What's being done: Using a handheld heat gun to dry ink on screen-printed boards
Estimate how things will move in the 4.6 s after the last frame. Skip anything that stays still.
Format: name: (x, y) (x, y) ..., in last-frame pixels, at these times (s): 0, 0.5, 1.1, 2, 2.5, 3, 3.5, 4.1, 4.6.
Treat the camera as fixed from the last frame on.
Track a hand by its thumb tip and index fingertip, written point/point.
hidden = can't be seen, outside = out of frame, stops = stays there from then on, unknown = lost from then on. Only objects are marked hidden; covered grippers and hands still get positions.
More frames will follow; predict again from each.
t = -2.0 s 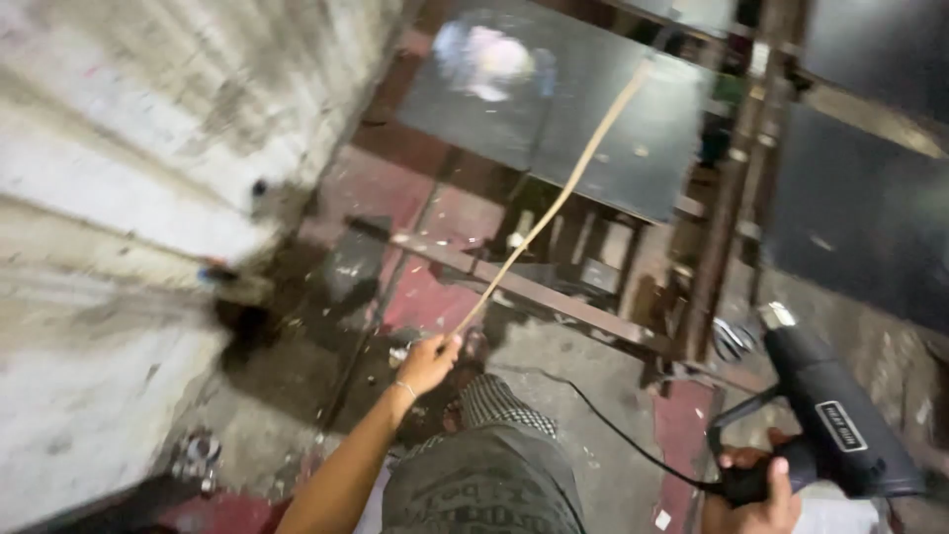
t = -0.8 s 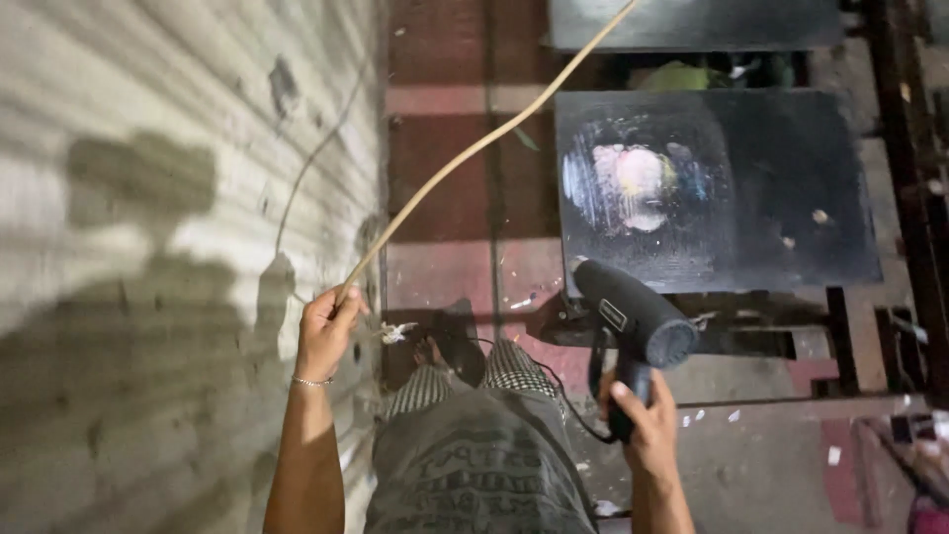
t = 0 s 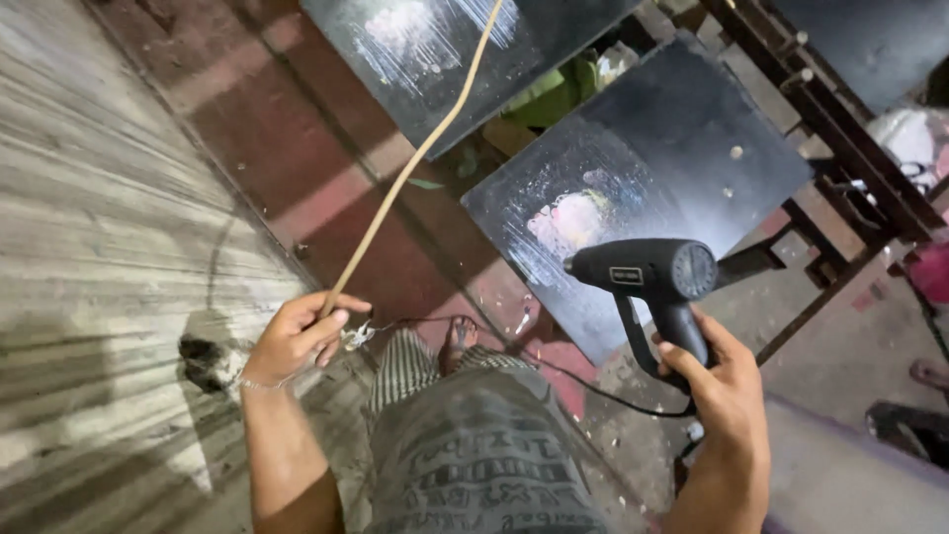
black heat gun: (652, 282) (658, 298) (530, 213) (630, 332) (577, 229) (538, 146) (614, 248) (666, 289) (614, 178)
beige power cable: (418, 156) (387, 32) outside outside outside outside outside outside outside
left hand: (347, 316)/(367, 309) (247, 144)/(286, 142) (222, 45)/(264, 83) (270, 41)/(303, 85) (277, 47)/(311, 90) (283, 53)/(316, 95) (327, 56)/(351, 99) (337, 41)/(358, 73) (318, 68)/(347, 109)
right hand: (664, 347)/(669, 315) (635, 340)/(674, 342) (504, 255)/(544, 248) (591, 363)/(633, 372) (551, 269)/(593, 264) (514, 195)/(552, 181) (587, 285)/(628, 287) (626, 313)/(670, 332) (586, 220)/(626, 214)

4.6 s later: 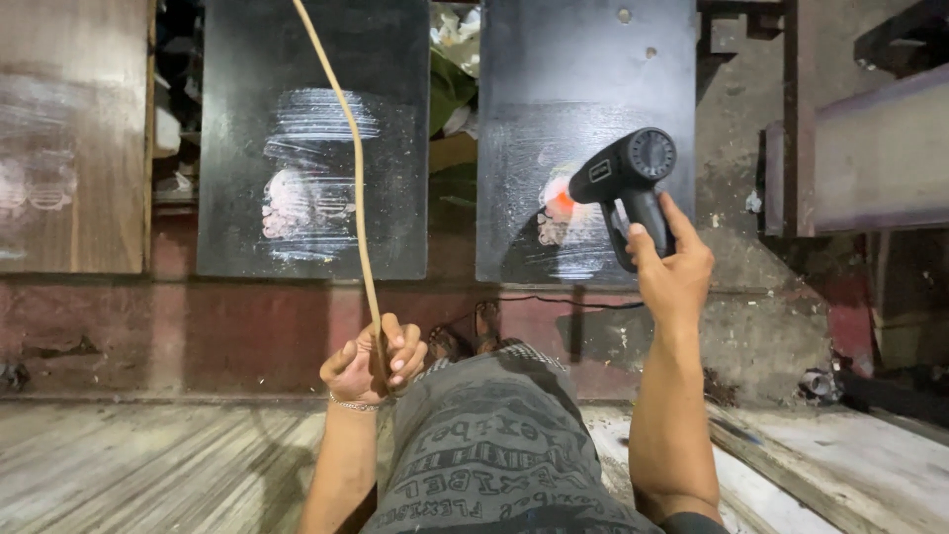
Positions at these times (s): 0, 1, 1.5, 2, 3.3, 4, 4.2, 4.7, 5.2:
black heat gun: (624, 177) (632, 142) (740, 131) (671, 109) (586, 68) (714, 113) (729, 125) (637, 127) (546, 152)
beige power cable: (359, 175) (359, 183) (353, 153) (336, 162) (338, 162) (375, 151) (380, 155) (375, 170) (379, 182)
left hand: (350, 347)/(397, 346) (377, 353)/(405, 298) (373, 321)/(387, 283) (348, 332)/(370, 288) (365, 347)/(386, 297) (392, 331)/(415, 287) (395, 332)/(418, 288) (394, 346)/(415, 298) (401, 353)/(421, 306)
right hand: (639, 230)/(664, 195) (648, 195)/(675, 157) (739, 187)/(776, 153) (676, 165)/(709, 133) (610, 118)/(635, 76) (724, 157)/(758, 128) (734, 173)/(771, 147) (659, 181)/(692, 140) (578, 198)/(592, 153)

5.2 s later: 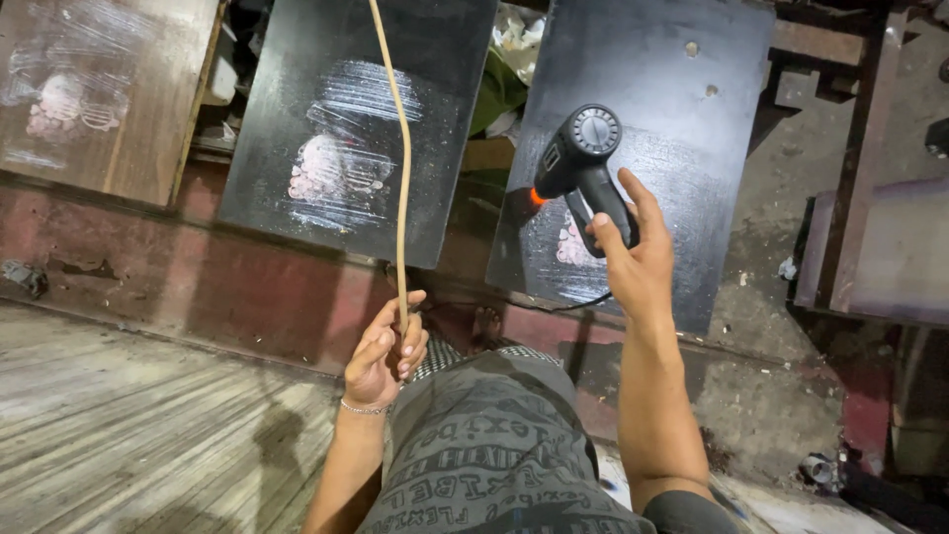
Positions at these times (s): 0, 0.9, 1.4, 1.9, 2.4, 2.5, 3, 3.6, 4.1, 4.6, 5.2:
black heat gun: (580, 163) (722, 219) (781, 260) (672, 237) (573, 220) (578, 221) (714, 268) (708, 270) (646, 246) (378, 175) (188, 144)
beige power cable: (406, 160) (458, 150) (463, 156) (451, 176) (424, 180) (425, 175) (451, 130) (411, 101) (319, 69) (119, 44) outside
left hand: (390, 336)/(422, 293) (426, 316)/(460, 282) (431, 313)/(467, 280) (427, 322)/(460, 286) (409, 324)/(441, 285) (411, 320)/(443, 281) (423, 295)/(457, 260) (372, 288)/(404, 236) (276, 282)/(318, 226) (68, 231)/(91, 230) (6, 184)/(58, 183)
right hand: (603, 217)/(627, 173) (729, 283)/(774, 251) (774, 325)/(831, 302) (687, 308)/(724, 273) (606, 288)/(625, 240) (615, 289)/(634, 242) (738, 337)/(778, 301) (724, 340)/(756, 304) (670, 315)/(694, 282) (391, 238)/(421, 209) (193, 210)/(228, 178)

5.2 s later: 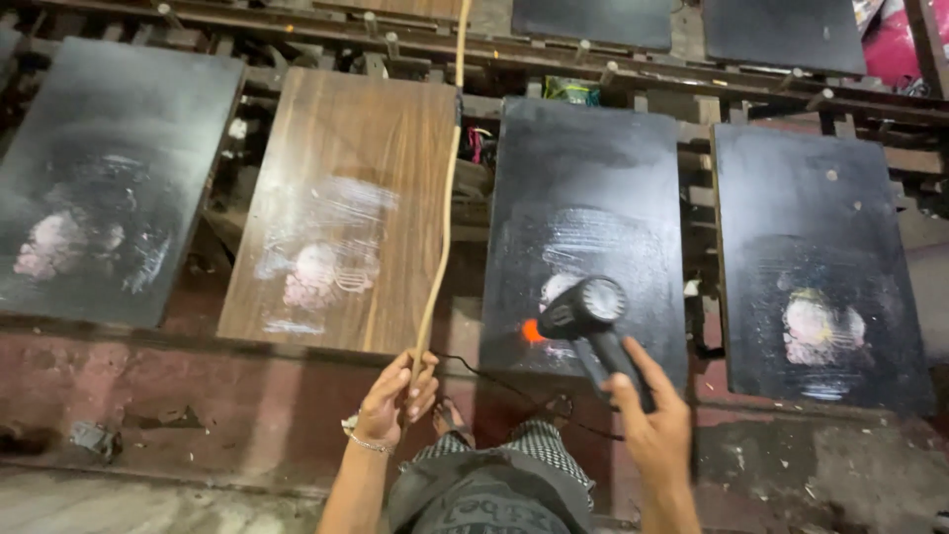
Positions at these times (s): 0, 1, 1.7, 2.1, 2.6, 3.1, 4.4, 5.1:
black heat gun: (583, 314) (553, 281) (653, 285) (726, 295) (654, 266) (591, 242) (682, 230) (559, 192)
beige power cable: (449, 200) (451, 178) (425, 250) (467, 243) (505, 247) (489, 246) (502, 231) (470, 226)
left hand: (407, 371)/(433, 361) (392, 383)/(426, 354) (370, 383)/(411, 353) (407, 373)/(444, 349) (455, 378)/(487, 357) (447, 379)/(477, 355) (457, 355)/(485, 337) (433, 359)/(462, 337)
right hand: (618, 376)/(629, 341) (591, 333)/(601, 302) (683, 341)/(700, 315) (744, 347)/(766, 324) (681, 320)/(696, 293) (627, 291)/(638, 261) (705, 279)/(723, 255) (594, 232)/(601, 204)

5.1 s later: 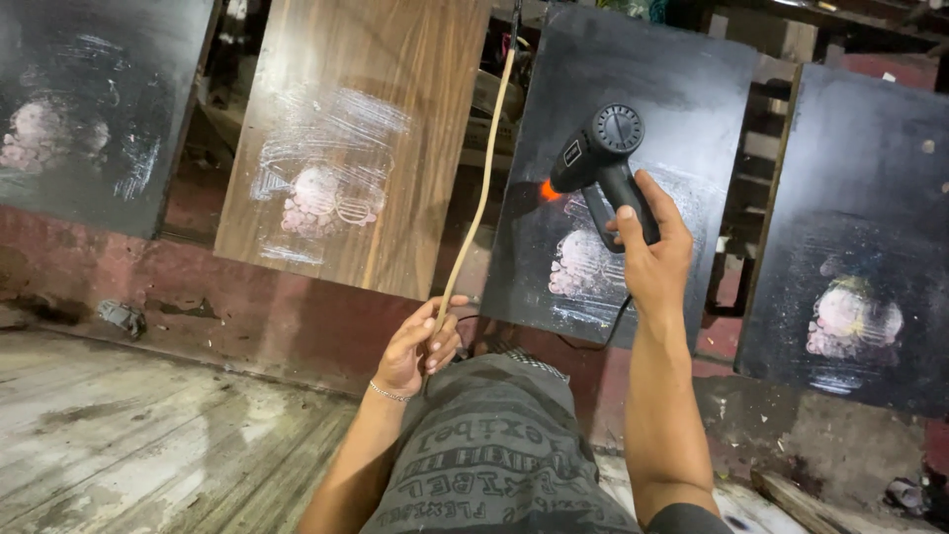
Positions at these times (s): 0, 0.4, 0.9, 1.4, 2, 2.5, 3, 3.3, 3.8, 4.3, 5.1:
black heat gun: (598, 153) (635, 158) (719, 183) (766, 184) (662, 132) (613, 104) (706, 113) (748, 134) (749, 183) (655, 161) (670, 152)
beige power cable: (488, 178) (497, 172) (526, 170) (532, 168) (504, 166) (497, 158) (529, 147) (554, 149) (563, 166) (515, 178) (526, 178)
left hand: (431, 323)/(464, 300) (438, 315)/(470, 293) (459, 306)/(492, 287) (474, 301)/(501, 286) (449, 310)/(479, 287) (449, 305)/(478, 282) (476, 289)/(504, 269) (497, 285)/(526, 268) (499, 296)/(529, 281) (451, 313)/(482, 295) (469, 315)/(499, 294)
right hand: (629, 208)/(645, 175) (665, 216)/(685, 185) (738, 244)/(768, 217) (776, 238)/(802, 219) (692, 187)/(716, 154) (652, 156)/(671, 119) (732, 166)/(757, 135) (770, 189)/(800, 160) (765, 239)/(796, 212) (679, 219)/(707, 186) (699, 207)/(725, 174)

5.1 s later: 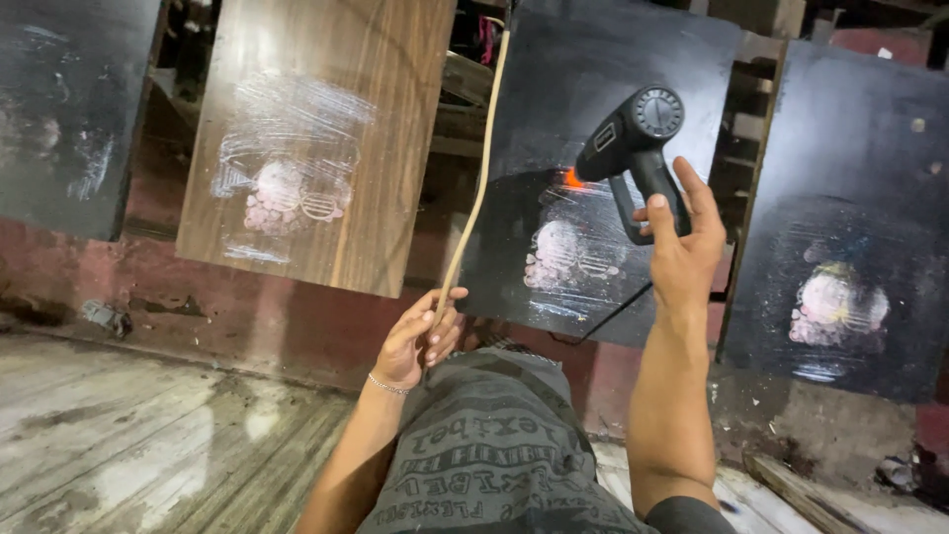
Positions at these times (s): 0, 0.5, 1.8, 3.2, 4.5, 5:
black heat gun: (632, 139) (730, 165) (520, 80) (658, 155) (731, 230) (604, 246)
beige power cable: (485, 171) (511, 169) (448, 167) (491, 167) (520, 189) (466, 210)
left hand: (429, 315)/(461, 293) (452, 312)/(483, 292) (412, 319)/(442, 291) (431, 309)/(464, 289) (456, 332)/(486, 308) (396, 359)/(431, 332)
right hand: (663, 198)/(689, 161) (748, 221)/(784, 194) (568, 128)/(581, 84) (682, 209)/(713, 178) (746, 289)/(787, 263) (630, 310)/(661, 275)

